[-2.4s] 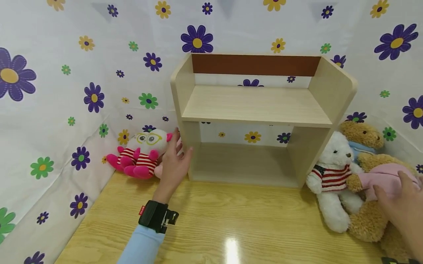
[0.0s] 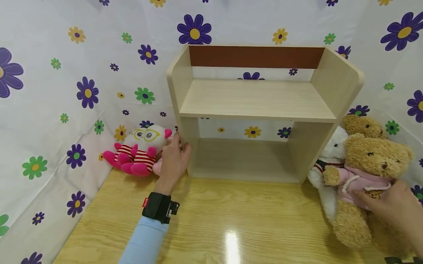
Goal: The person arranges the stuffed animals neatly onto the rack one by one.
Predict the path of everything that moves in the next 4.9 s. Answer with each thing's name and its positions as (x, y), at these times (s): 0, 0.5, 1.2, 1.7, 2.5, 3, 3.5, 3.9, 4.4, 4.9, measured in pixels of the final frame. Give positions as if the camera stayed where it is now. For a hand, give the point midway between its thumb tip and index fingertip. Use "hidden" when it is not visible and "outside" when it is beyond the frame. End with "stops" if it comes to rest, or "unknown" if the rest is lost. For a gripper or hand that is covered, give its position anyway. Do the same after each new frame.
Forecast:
brown teddy bear in pink hoodie: hidden (367, 189) (369, 189) (373, 192) (323, 190) (288, 175) (267, 155) (259, 146) (244, 141) (222, 140)

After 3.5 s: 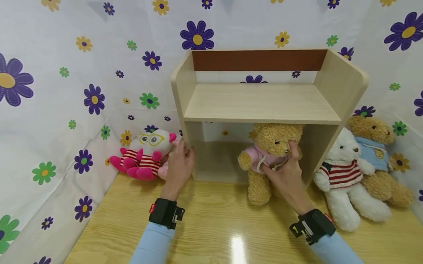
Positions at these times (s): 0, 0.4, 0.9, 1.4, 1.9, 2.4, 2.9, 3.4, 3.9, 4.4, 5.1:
brown teddy bear in pink hoodie: (271, 158) (263, 148) (248, 144) (225, 143) stops
right hand: (266, 152) (257, 139) (244, 134) (221, 134) (215, 135) (216, 151) (209, 183) (206, 175) (209, 174) (259, 178) (331, 169)

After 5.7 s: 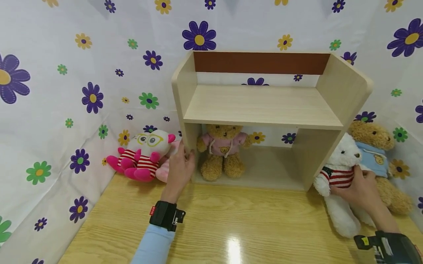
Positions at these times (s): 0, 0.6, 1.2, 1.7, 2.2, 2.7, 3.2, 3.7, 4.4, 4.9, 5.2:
white teddy bear in striped sweater: (342, 177) (340, 177) (342, 182) (346, 185) (349, 192) (336, 194) (310, 189) (293, 180) (284, 166) (273, 153) (268, 149)
right hand: (328, 175) (327, 175) (328, 179) (331, 182) (335, 185) (320, 183) (299, 179) (284, 172) (272, 159) (262, 146) (257, 143)

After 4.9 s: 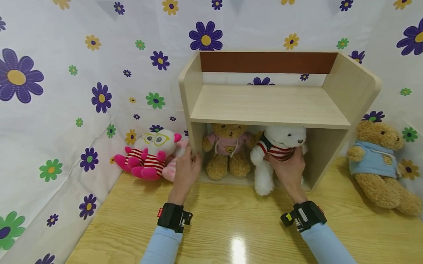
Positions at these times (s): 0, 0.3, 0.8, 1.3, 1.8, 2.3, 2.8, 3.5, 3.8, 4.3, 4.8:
white teddy bear in striped sweater: (279, 153) (274, 149) (278, 145) (266, 146) (256, 147) stops
right hand: (268, 146) (263, 142) (269, 140) (255, 141) (247, 140) (245, 144) (258, 150) (285, 171) (323, 171) (363, 184) (357, 191)

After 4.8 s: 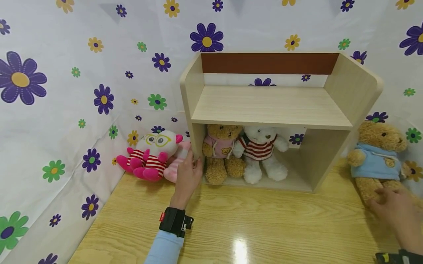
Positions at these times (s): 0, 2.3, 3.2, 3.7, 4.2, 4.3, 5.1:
brown teddy bear in blue hoodie: (377, 163) (361, 179) (361, 179) (362, 181) (373, 187) (372, 189) (319, 198)
right hand: (360, 193) (351, 169) (350, 169) (353, 172) (359, 173) (358, 173) (309, 188)

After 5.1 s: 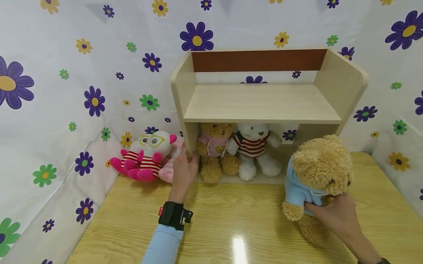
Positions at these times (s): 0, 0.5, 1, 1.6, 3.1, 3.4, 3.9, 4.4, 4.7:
brown teddy bear in blue hoodie: (311, 193) (285, 177) (291, 157) (287, 147) (283, 146) stops
right hand: (302, 183) (280, 169) (285, 152) (281, 142) (254, 164) (269, 152) (263, 145) stops

